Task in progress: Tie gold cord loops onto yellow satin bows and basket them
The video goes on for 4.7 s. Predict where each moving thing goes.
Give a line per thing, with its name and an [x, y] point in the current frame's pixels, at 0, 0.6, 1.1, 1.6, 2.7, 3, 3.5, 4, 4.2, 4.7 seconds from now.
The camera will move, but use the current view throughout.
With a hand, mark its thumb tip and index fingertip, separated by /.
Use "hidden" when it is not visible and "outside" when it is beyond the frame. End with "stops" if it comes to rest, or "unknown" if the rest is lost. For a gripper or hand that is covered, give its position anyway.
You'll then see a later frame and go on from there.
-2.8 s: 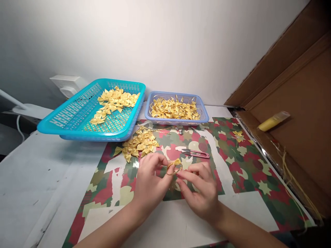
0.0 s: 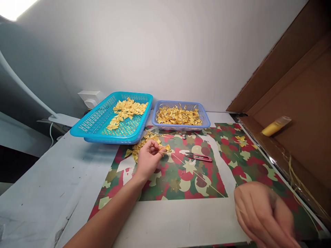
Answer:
yellow satin bow with gold loop and bell: [165, 148] [177, 164] [178, 166] [184, 171] stops
sewing needle with gold thread: [237, 200] [259, 178] hidden hidden [189, 175] stops
left hand: [168, 149]/[157, 149] [177, 166]/[179, 165] [176, 167]/[179, 166] [182, 169]/[182, 170] [187, 173]/[187, 169] [187, 173]/[186, 168] [185, 170]/[186, 171] [185, 167]/[184, 165] [185, 167]/[184, 165] [184, 169]/[182, 162]
right hand: outside/[297, 244] [275, 163]/[258, 169] unknown

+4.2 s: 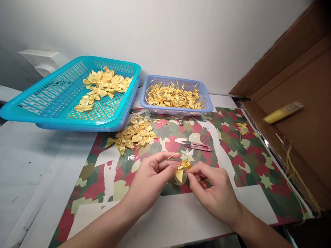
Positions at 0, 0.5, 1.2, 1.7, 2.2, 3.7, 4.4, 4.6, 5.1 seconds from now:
left hand: [182, 163]/[181, 158] [182, 165]/[179, 156] [178, 171]/[181, 158] [184, 170]/[177, 158] [185, 172]/[178, 161] [183, 167]/[174, 163] [184, 168]/[175, 164] [181, 163]/[174, 166] [176, 164]/[177, 167]

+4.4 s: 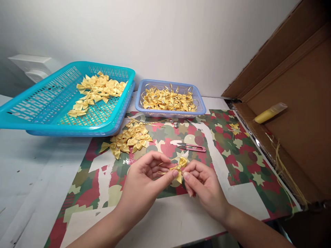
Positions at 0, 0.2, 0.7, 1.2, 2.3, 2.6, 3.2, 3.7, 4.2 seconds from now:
left hand: [178, 169]/[169, 166] [175, 164]/[169, 167] [171, 165]/[172, 169] [174, 171]/[174, 175] [173, 167]/[174, 175] [171, 169]/[172, 177] [173, 173]/[176, 176] [180, 168]/[179, 177] [181, 169]/[178, 177]

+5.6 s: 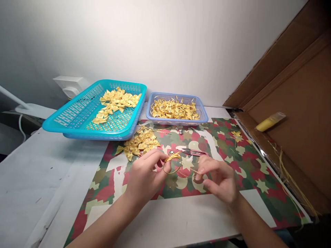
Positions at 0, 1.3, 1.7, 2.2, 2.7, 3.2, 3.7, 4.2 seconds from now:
yellow satin bow with gold loop and bell: [173, 158] [185, 169] [182, 172] [181, 172] [184, 175] [184, 176] [184, 179] [182, 181]
sewing needle with gold thread: [195, 172] hidden hidden hidden [221, 149] [248, 144] [272, 145] [264, 136]
left hand: [166, 160]/[168, 165] [183, 171]/[177, 181] [178, 173]/[178, 179] [178, 175]/[177, 181] [180, 178]/[177, 183] [180, 178]/[176, 183] [178, 182]/[174, 186] [174, 187]/[174, 188]
right hand: [202, 177]/[201, 176] [184, 179]/[190, 163] [186, 172]/[184, 171] [188, 168]/[188, 173] [220, 148]/[219, 152] [245, 140]/[244, 142] [276, 138]/[277, 143] [261, 132]/[264, 135]

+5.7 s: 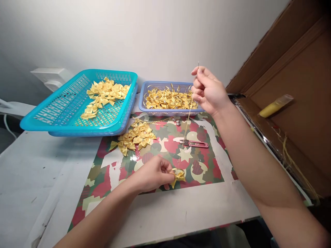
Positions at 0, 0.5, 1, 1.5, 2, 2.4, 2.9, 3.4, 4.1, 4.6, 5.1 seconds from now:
yellow satin bow with gold loop and bell: [178, 176] [178, 177] [178, 175] [184, 176] hidden hidden hidden hidden [181, 155] [182, 159] [182, 156]
sewing needle with gold thread: [198, 70] [208, 61] [230, 64] [198, 107] [173, 138] [173, 147] [176, 151] [177, 151] [212, 130] [212, 130] [204, 126]
left hand: [173, 179]/[171, 181] [173, 180]/[171, 182] [169, 180]/[175, 175] [161, 112]/[158, 139] [184, 150]/[184, 156] [172, 144]/[177, 155] [179, 153]/[183, 166] [180, 158]/[187, 162] [176, 162]/[184, 155] [172, 160]/[180, 158] [179, 163]/[181, 163]
right hand: [194, 64]/[196, 74] [204, 61]/[205, 69] [227, 62]/[224, 75] [201, 106]/[195, 114] [175, 135]/[168, 141] [180, 145]/[173, 147] [178, 149]/[170, 148] [186, 153]/[181, 156] [215, 129]/[216, 133] [219, 127]/[221, 131] [204, 127]/[205, 128]

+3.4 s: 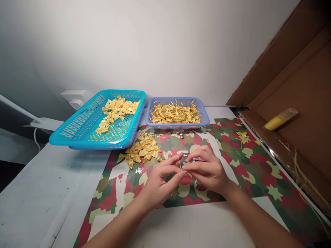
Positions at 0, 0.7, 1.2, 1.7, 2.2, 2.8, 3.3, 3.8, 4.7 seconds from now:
sewing needle with gold thread: [180, 166] [214, 146] [214, 146] [207, 141] [207, 140] [208, 145] [211, 145] [218, 141] [214, 142]
left hand: [183, 173]/[190, 177] [179, 176]/[187, 169] [176, 174]/[184, 173] [182, 177]/[185, 178] [179, 165]/[181, 171] [186, 192]/[182, 192] [181, 173]/[175, 181] [181, 180]/[176, 178] [178, 171]/[181, 170]
right hand: [189, 168]/[184, 171] [217, 144]/[218, 148] [221, 142]/[223, 147] [206, 141]/[208, 142] [208, 140]/[208, 141] [209, 145]/[210, 145] [213, 145]/[213, 147] [221, 137]/[222, 139] [215, 141]/[218, 144]

